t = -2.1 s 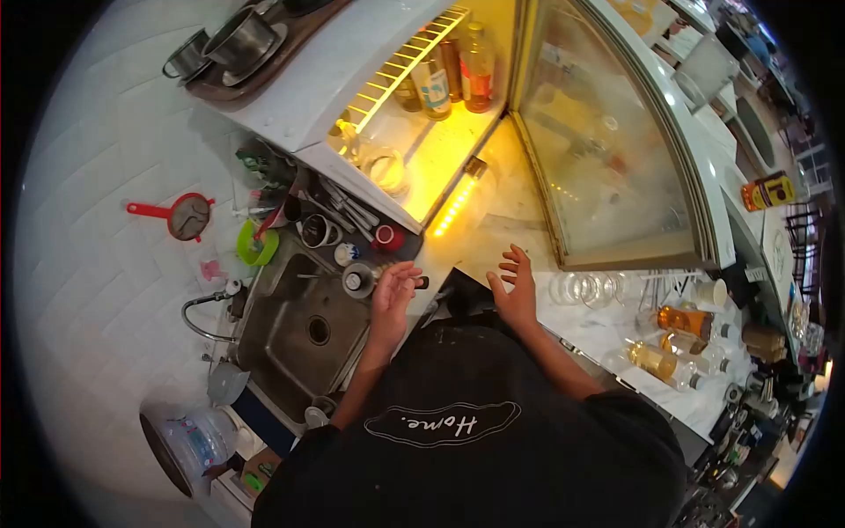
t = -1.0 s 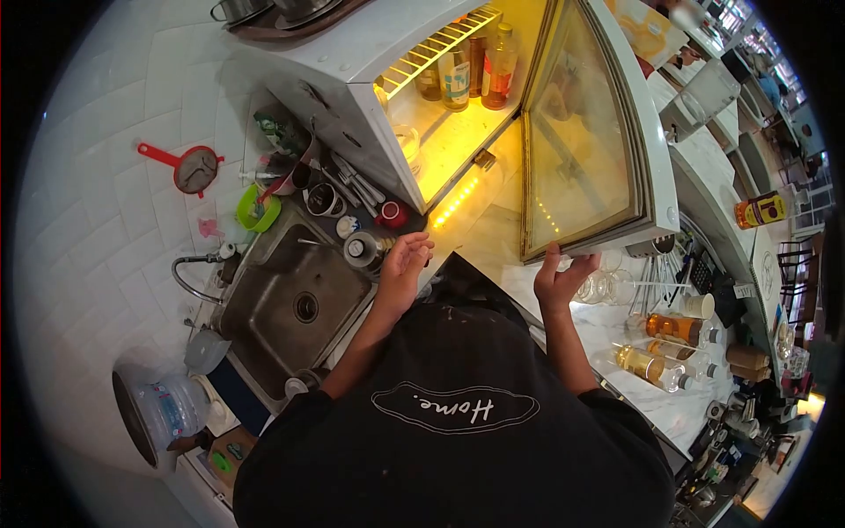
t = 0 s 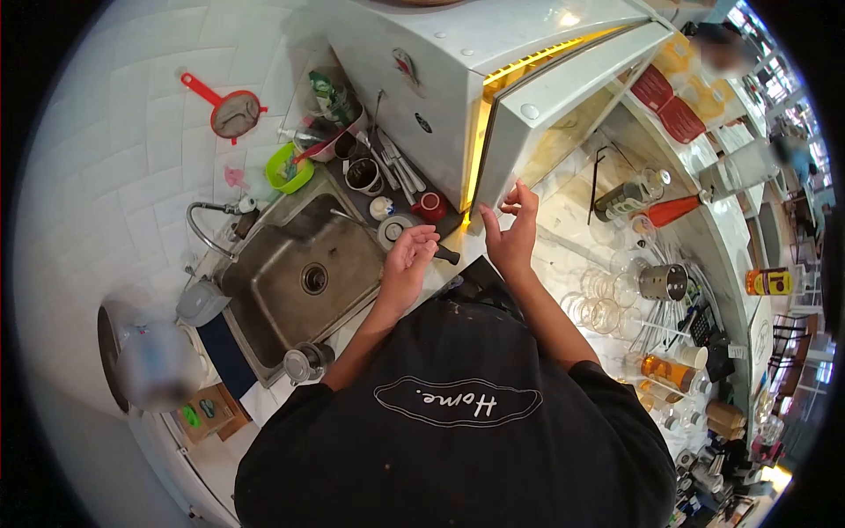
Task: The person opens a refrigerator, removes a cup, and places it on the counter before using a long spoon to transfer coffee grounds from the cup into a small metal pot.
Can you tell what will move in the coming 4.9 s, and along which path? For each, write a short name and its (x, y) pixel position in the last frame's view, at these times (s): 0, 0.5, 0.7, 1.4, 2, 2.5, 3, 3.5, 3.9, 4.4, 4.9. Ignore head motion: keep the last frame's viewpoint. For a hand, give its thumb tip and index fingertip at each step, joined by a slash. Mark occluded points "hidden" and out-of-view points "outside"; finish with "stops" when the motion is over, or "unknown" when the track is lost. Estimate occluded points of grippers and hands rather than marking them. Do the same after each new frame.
small round metal lid: (300, 364) (300, 364) (300, 364) (300, 364) (300, 364) (293, 366) (345, 336) (358, 332) stops
left hand: (430, 241)/(434, 229) (420, 259)/(420, 244) (417, 276)/(419, 261) (401, 389)/(399, 376) (276, 404)/(281, 392) (266, 391)/(271, 380) (272, 388)/(275, 378) (264, 393)/(266, 384) (256, 385)/(256, 374) (270, 290)/(261, 274) (356, 191)/(333, 164)
right hand: (480, 209)/(517, 179) (468, 199)/(513, 164) (478, 213)/(511, 181) (443, 322)/(445, 308) (300, 384)/(281, 360) (297, 385)/(273, 360) (334, 353)/(332, 331) (356, 350)/(351, 331) (351, 328)/(357, 312) (387, 158)/(397, 143) (372, 130)/(371, 131)

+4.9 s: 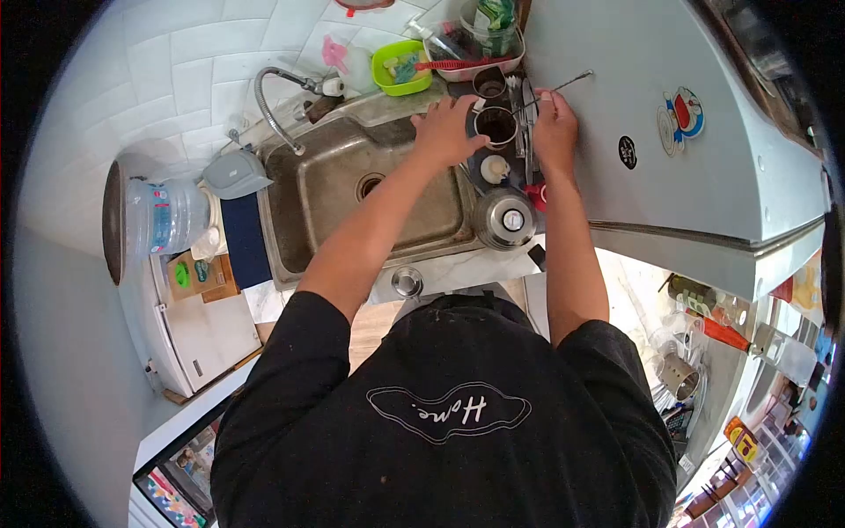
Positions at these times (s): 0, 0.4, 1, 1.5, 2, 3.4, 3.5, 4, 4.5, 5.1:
white paper cup of coffee grounds: (495, 127) (501, 128) (394, 162) (266, 274) (250, 313) (304, 305) (304, 304) (293, 313) hidden hidden
long metal bar spoon: (552, 91) (550, 120) (494, 203) (327, 328) (288, 385) (349, 359) (344, 359) (336, 358) (329, 369) (333, 377)
left hand: (485, 143)/(472, 98) (497, 151)/(489, 111) (401, 193)/(379, 131) (280, 298)/(238, 259) (264, 330)/(229, 301) (318, 318)/(296, 289) (318, 317)/(295, 288) (314, 328)/(306, 316) (323, 319)/(317, 312) (324, 319)/(317, 312)
right hand: (543, 94)/(537, 90) (541, 120)/(535, 117) (497, 204)/(487, 186) (341, 337)/(330, 319) (298, 397)/(290, 384) (350, 357)/(345, 348) (344, 354)/(338, 346) (337, 354)/(330, 349) (332, 363)/(323, 359) (336, 368)/(324, 367)

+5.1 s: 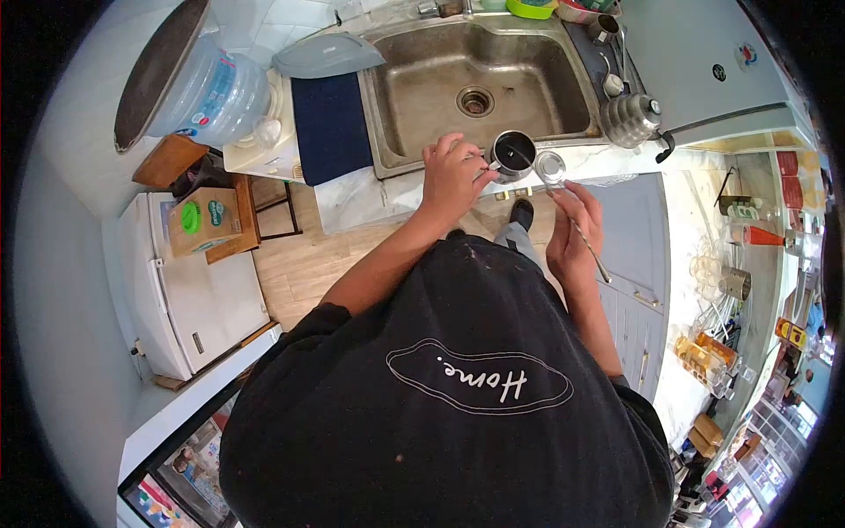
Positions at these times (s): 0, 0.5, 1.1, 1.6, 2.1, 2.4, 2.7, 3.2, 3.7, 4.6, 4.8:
long metal bar spoon: (565, 211) (572, 215) (575, 207) (569, 205) (569, 198) (567, 206) (573, 205) (576, 208) (568, 207) (568, 202) (572, 191)
right hand: (556, 208)/(556, 197) (570, 210)/(566, 197) (575, 206)/(568, 195) (566, 200)/(559, 188) (566, 195)/(561, 183) (557, 200)/(553, 187) (569, 201)/(563, 190) (570, 204)/(566, 194) (562, 207)/(560, 194) (559, 200)/(558, 190) (566, 191)/(565, 181)

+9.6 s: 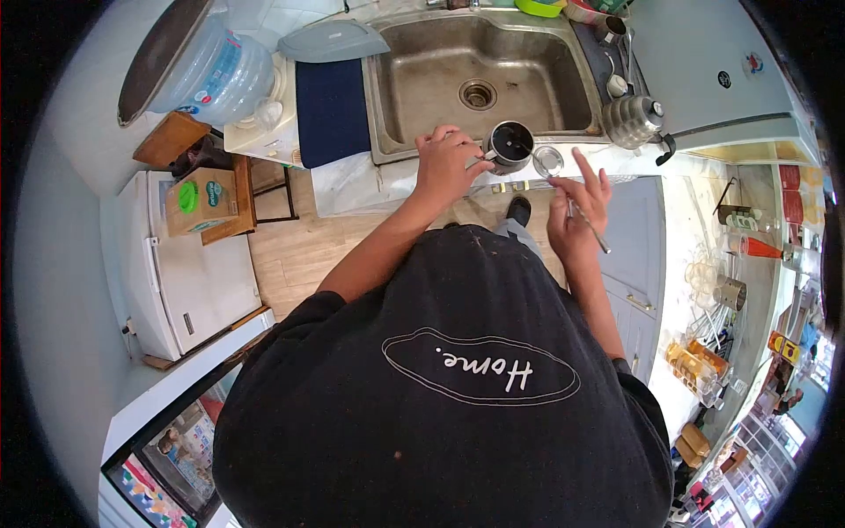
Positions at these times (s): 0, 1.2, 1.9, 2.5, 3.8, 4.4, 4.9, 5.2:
long metal bar spoon: (564, 193) (572, 179) (556, 189) (560, 180) (561, 181) (570, 176) stops
right hand: (559, 190)/(553, 182) (567, 177)/(561, 170) (549, 188)/(546, 180) (552, 177)/(548, 171) (553, 178)/(548, 172) (568, 175)/(563, 169) (571, 177)/(562, 172) (560, 174)/(556, 169)

